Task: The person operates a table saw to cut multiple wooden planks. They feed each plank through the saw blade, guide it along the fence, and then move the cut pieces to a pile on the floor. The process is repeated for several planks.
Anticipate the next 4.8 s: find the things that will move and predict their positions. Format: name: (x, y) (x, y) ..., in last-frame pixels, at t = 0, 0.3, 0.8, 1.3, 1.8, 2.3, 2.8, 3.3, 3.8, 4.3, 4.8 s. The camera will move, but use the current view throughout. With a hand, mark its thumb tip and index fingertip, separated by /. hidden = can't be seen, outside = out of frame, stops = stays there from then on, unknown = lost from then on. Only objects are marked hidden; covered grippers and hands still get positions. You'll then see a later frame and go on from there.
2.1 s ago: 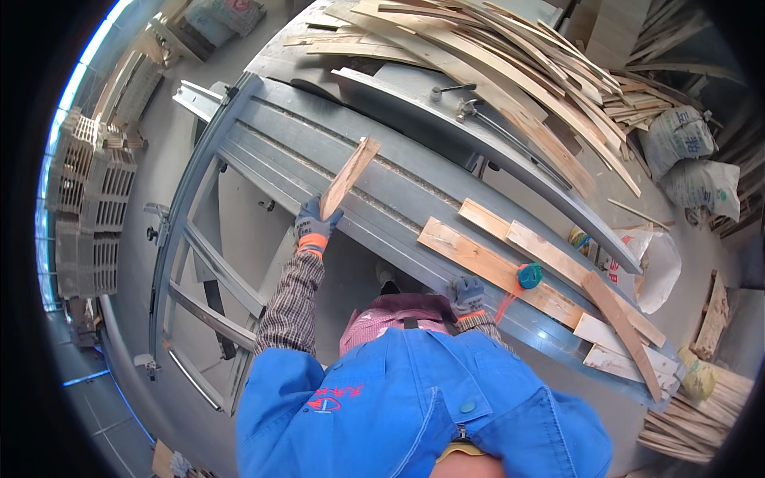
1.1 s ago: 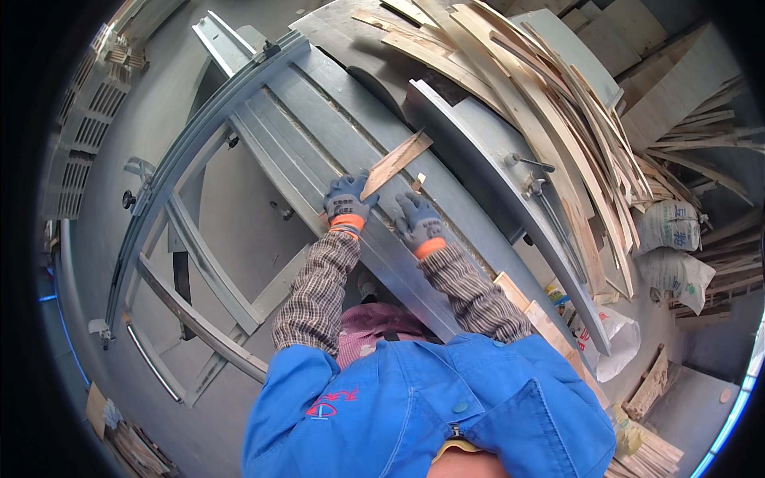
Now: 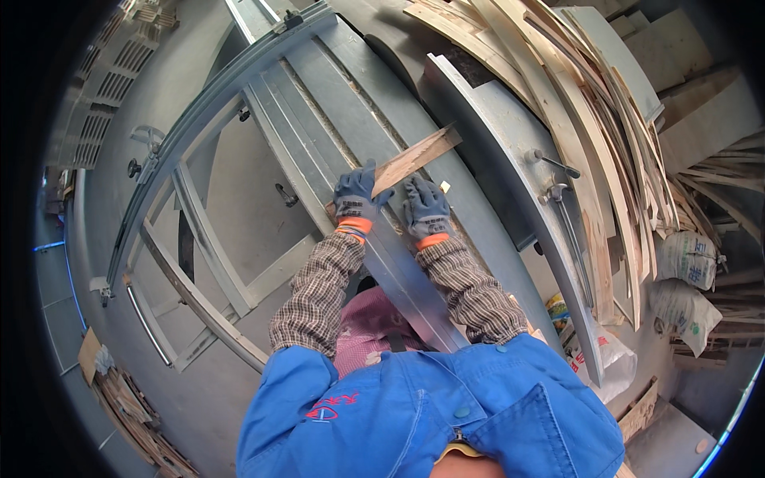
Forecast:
short wooden plank: (394, 170) (388, 163) (357, 113) (339, 86) (335, 74) (337, 74) (336, 74) (333, 71) (333, 71) (330, 70) (326, 78)
metal sliding saw table with crosscut fence: (404, 213) (405, 217) (401, 215) (403, 220) (405, 225) (407, 227) (409, 230) (395, 207) (395, 211) (397, 212) (397, 219)
left hand: (389, 192)/(372, 160) (384, 184)/(368, 159) (351, 129)/(341, 115) (335, 99)/(327, 88) (327, 85)/(319, 78) (331, 86)/(320, 74) (331, 85)/(320, 79) (329, 80)/(325, 72) (329, 80)/(325, 72) (326, 79)/(320, 71) (324, 98)/(319, 81)
right hand: (408, 204)/(408, 184) (415, 208)/(416, 190) (418, 217)/(417, 197) (425, 223)/(424, 203) (427, 228)/(426, 208) (427, 227)/(427, 208) (431, 230)/(430, 210) (429, 232)/(429, 212) (429, 232)/(428, 215) (429, 231)/(428, 212) (429, 227)/(428, 208)

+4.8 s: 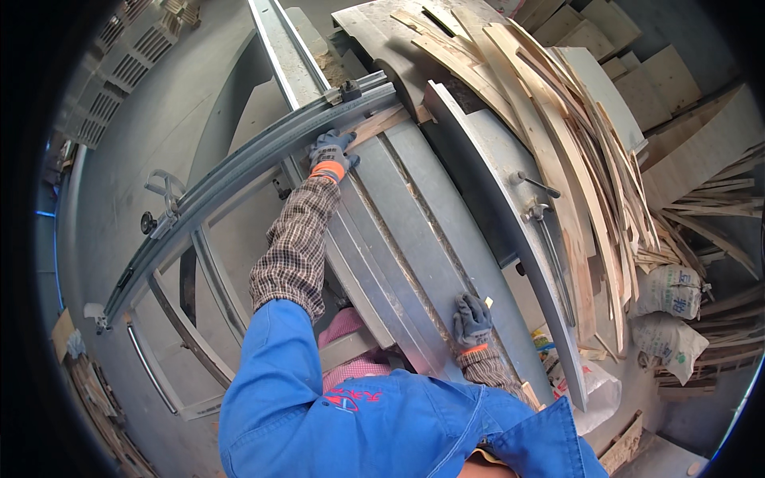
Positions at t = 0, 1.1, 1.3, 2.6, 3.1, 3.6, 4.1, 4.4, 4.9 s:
short wooden plank: (357, 134) (222, 349) (225, 406) hidden hidden hidden hidden hidden hidden
metal sliding saw table with crosscut fence: (443, 324) (445, 255) (442, 257) (448, 307) stops
left hand: (355, 160)/(349, 135) (239, 370)/(228, 349) (239, 413)/(228, 404) (286, 423)/(291, 427) (306, 423)/(309, 420) (325, 414)/(326, 410) (449, 441)/(453, 427) (485, 447)/(494, 438) (477, 456)/(482, 447)
right hand: (460, 314)/(462, 298) (471, 288)/(474, 275) (454, 299)/(455, 286) (453, 431)/(458, 424) (515, 449)/(527, 447) (540, 447)/(558, 440) (529, 461)/(550, 454) (482, 463)/(507, 447) outside/(498, 469)

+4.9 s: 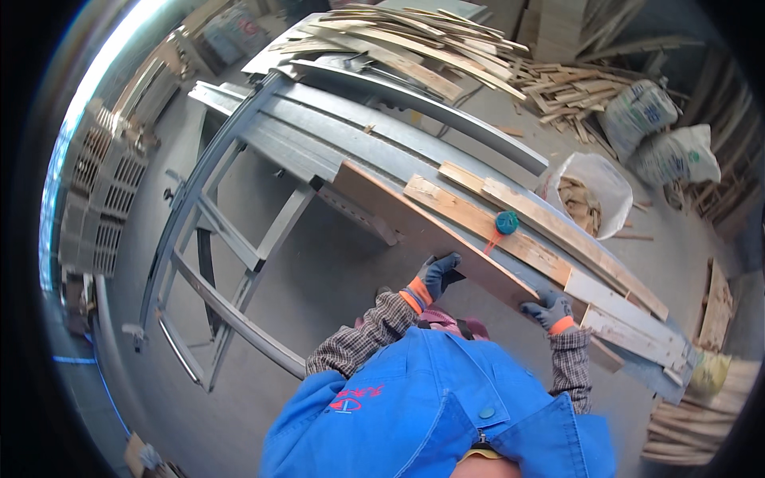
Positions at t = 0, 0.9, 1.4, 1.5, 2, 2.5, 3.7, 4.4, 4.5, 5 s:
long reddish-brown plywood strip: (472, 263) (314, 124) (243, 197) (247, 204) (236, 182) (241, 156) (239, 150) (229, 140) stops
metal sliding saw table with crosscut fence: (349, 153) (349, 153) (349, 153) (349, 153) (349, 153) (348, 156) (353, 163) (358, 166) (358, 166) (343, 157)
left hand: (455, 254)/(459, 247) (355, 231)/(310, 188) (241, 289)/(222, 274) (239, 299)/(222, 285) (218, 274)/(204, 265) (214, 247)/(199, 236) (243, 183)/(235, 167) (234, 175)/(221, 156) (232, 173)/(218, 153) (230, 178)/(218, 154)
right hand: (522, 309)/(529, 293) (474, 37)/(450, 33) (292, 170)/(294, 179) (287, 178)/(291, 188) (253, 180)/(254, 189) (282, 133)/(288, 134) (288, 145)/(290, 144) (293, 149)/(293, 146) stops

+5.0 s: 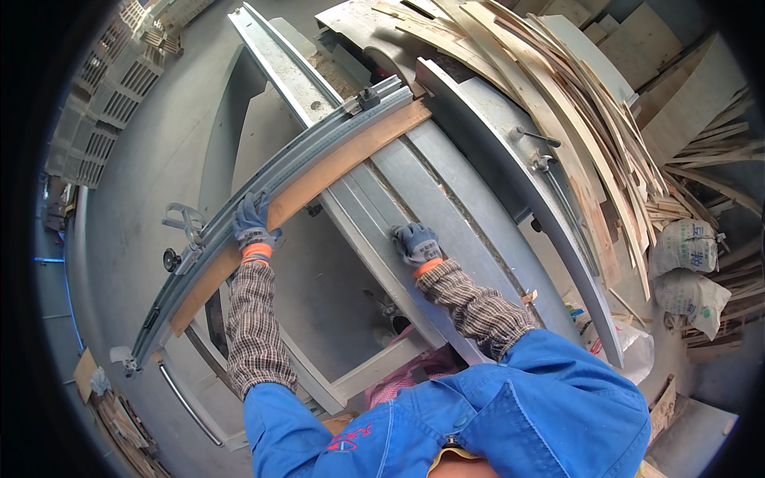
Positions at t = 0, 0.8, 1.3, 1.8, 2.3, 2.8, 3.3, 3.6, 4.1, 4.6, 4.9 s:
long reddish-brown plywood strip: (293, 197) (299, 197) (296, 192) (293, 190) (296, 190) (299, 193) (302, 189) (301, 187) (290, 194) (320, 254) (341, 302)
metal sliding saw table with crosscut fence: (486, 318) (491, 314) (492, 311) (491, 312) (488, 316) (488, 316) (487, 315) (486, 312) (492, 305) (482, 303) (482, 303)
left hand: (277, 232)/(262, 189) (282, 232)/(265, 196) (281, 223)/(264, 191) (280, 217)/(264, 184) (264, 211)/(264, 181) (266, 216)/(263, 187) (266, 216)/(261, 187) (266, 214)/(261, 186) (265, 212)/(262, 184) (297, 277)/(288, 249) (321, 307)/(319, 291)
right hand: (398, 242)/(398, 234) (388, 136)/(385, 143) (385, 130)/(383, 134) (385, 129)/(384, 133) (387, 130)/(385, 135) (388, 135)/(386, 140) (387, 134)/(382, 138) (387, 132)/(381, 135) (385, 133)/(384, 138) (460, 203)/(458, 201) (569, 261)/(575, 252)

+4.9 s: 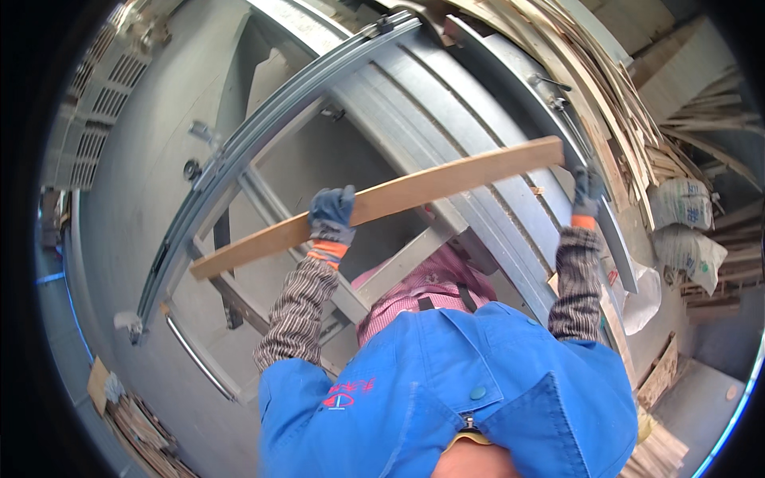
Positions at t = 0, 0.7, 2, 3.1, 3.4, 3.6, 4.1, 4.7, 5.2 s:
long reddish-brown plywood strip: (373, 203) (439, 242) (587, 248) (552, 190) (553, 190) (554, 191) (552, 185) (545, 171) (540, 162)
left hand: (352, 212)/(353, 189) (446, 248)/(463, 240) (581, 251)/(593, 226) (542, 168)/(525, 150) (541, 167)/(525, 149) (543, 167)/(527, 149) (543, 163)/(531, 145) (536, 151)/(523, 135) (528, 145)/(515, 128)
right hand: (580, 171)/(585, 166) (628, 284)/(624, 278) (629, 356)/(625, 355) (608, 295)/(608, 292) (607, 293)/(608, 289) (607, 290)/(609, 287) (606, 294)/(611, 291) (604, 288)/(607, 287) (602, 282)/(607, 286)

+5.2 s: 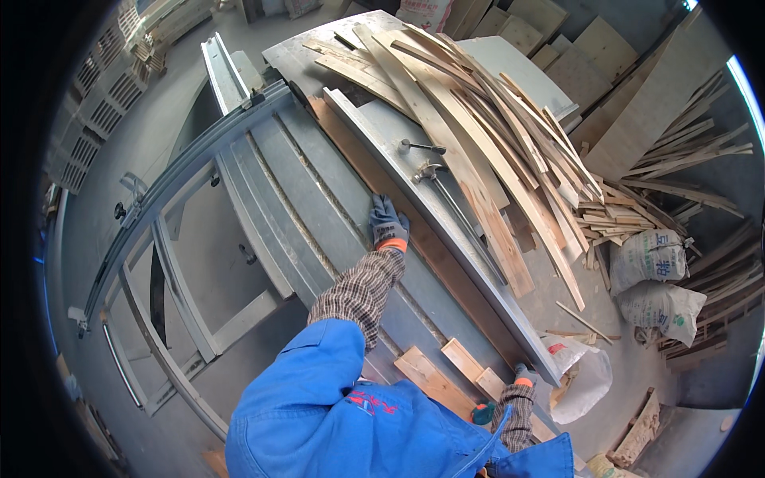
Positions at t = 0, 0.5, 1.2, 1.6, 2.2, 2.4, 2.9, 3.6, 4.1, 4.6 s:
long reddish-brown plywood strip: (421, 232) (414, 218) (400, 211) (406, 216) (399, 207) (397, 203) (392, 197) (382, 188) (378, 185) (375, 181)
metal sliding saw table with crosscut fence: (339, 265) (335, 251) (316, 237) (320, 236) (317, 238) (317, 236) (309, 224) (297, 207) stops
left hand: (400, 213)/(383, 195) (391, 197)/(374, 181) (376, 184)/(360, 172) (398, 211)/(378, 194) (396, 210)/(373, 194) (394, 207)/(372, 190) unknown
right hand: (518, 364)/(528, 367) (514, 352)/(523, 355) (501, 337)/(514, 335) (501, 329)/(510, 333) (501, 328)/(511, 337) (499, 324)/(508, 334) (493, 315)/(503, 327) (481, 299)/(490, 310) (475, 296)/(484, 303) (472, 292)/(480, 301)

